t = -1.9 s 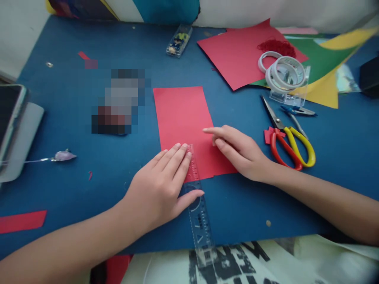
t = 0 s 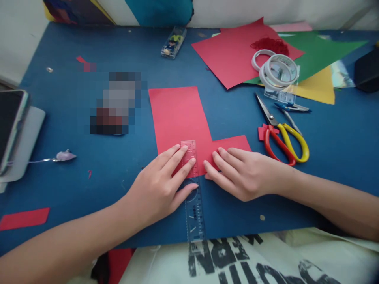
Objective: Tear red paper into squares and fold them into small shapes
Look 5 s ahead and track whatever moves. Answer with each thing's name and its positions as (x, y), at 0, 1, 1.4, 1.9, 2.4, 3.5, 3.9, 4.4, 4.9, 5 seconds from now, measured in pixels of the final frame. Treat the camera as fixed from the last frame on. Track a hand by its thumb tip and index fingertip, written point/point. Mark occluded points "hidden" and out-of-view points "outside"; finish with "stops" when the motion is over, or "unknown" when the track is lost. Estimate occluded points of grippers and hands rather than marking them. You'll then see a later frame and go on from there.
left hand: (192, 183)/(193, 162) (191, 180)/(194, 161) (190, 179)/(193, 160) (190, 177)/(192, 158) (190, 177)/(192, 159) (190, 178)/(193, 159) (190, 179)/(191, 159) (186, 177)/(191, 160) (174, 183)/(176, 167) (169, 190)/(169, 174)
right hand: (215, 175)/(207, 164) (216, 183)/(204, 170) (220, 163)/(209, 154) (219, 167)/(208, 156) (219, 170)/(208, 156) (219, 169)/(208, 157) (215, 170)/(204, 165) (215, 171)/(204, 165) (209, 175)/(205, 166) (208, 176)/(206, 166)

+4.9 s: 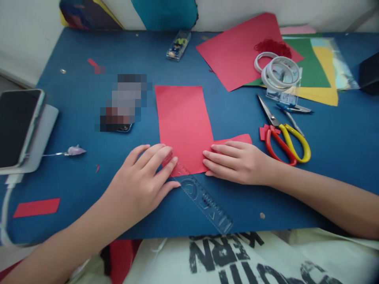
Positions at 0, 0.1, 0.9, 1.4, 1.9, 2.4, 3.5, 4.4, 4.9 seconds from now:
clear plastic ruler: (195, 191) (191, 189) (202, 238) (204, 170) (203, 169) (204, 177) stops
left hand: (176, 179)/(179, 163) (171, 185)/(172, 170) outside/(173, 245) (179, 190)/(181, 177) (206, 199)/(186, 182) (205, 204)/(191, 188) (204, 200)/(192, 183) stops
right hand: (211, 172)/(207, 163) (209, 173)/(207, 163) (210, 176)/(209, 164) (227, 182)/(208, 164) (221, 177)/(211, 163) (222, 181)/(216, 171) stops

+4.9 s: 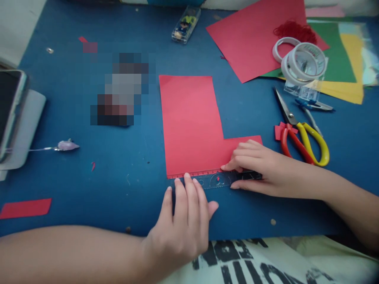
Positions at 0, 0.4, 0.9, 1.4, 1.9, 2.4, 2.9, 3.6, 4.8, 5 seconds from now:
clear plastic ruler: (213, 181) (212, 184) (208, 193) (205, 188) (204, 188) (204, 190) stops
left hand: (211, 204)/(200, 185) (216, 203)/(198, 181) (209, 186)/(203, 164) (206, 184)/(208, 161) (201, 184)/(205, 160) stops
right hand: (235, 187)/(228, 176) (238, 192)/(225, 180) (230, 181)/(219, 167) (232, 186)/(218, 171) (231, 189)/(217, 173) (234, 175)/(228, 158) (245, 169)/(238, 151) (233, 171)/(220, 172) (234, 171)/(221, 163) (233, 170)/(221, 162)

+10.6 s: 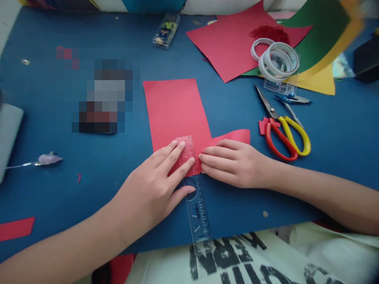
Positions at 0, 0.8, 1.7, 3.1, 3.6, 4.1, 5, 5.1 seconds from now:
clear plastic ruler: (194, 192) (194, 191) (193, 192) hidden (192, 192) (192, 193) (192, 216) (190, 217)
L-shaped red paper: (179, 128) (178, 128) (176, 128) (176, 126) (175, 129) (175, 129) (188, 132) (189, 132)
right hand: (212, 170)/(203, 167) (199, 154)/(198, 153) (187, 119)/(189, 123) (188, 101)/(190, 108) (190, 100)/(191, 107) (192, 101)/(192, 108) (253, 157)/(226, 157) (255, 155)/(228, 155)

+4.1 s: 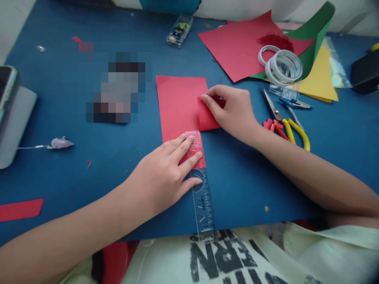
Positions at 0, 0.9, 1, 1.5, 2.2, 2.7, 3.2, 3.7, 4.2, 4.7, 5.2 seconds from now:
clear plastic ruler: (200, 184) (199, 206) (197, 207) (183, 218) (199, 159) (195, 164) (219, 119) (194, 122) (184, 136) (183, 143) (183, 143)
L-shaped red paper: (185, 122) (199, 125) (200, 125) (203, 130) (199, 142) (197, 138) (201, 138) (201, 138) (201, 138) (199, 134) (199, 132)
left hand: (199, 175)/(200, 153) (190, 207)/(197, 180) (192, 212)/(196, 184) (190, 248)/(199, 223) (203, 160)/(195, 160) (213, 189)/(206, 182) (234, 186)/(212, 179) (197, 117)/(193, 127) (211, 182)/(208, 160) (208, 188)/(215, 172) (198, 165)/(198, 163)
right hand: (203, 97)/(202, 104) (259, 152)/(234, 151) (262, 150)/(236, 149) (263, 155)/(241, 152) (246, 167)/(236, 140) (229, 159)/(221, 150) (241, 141)/(240, 133) (231, 136)/(215, 114) (223, 133)/(211, 133) (222, 138)/(211, 134) (222, 138)/(210, 134)

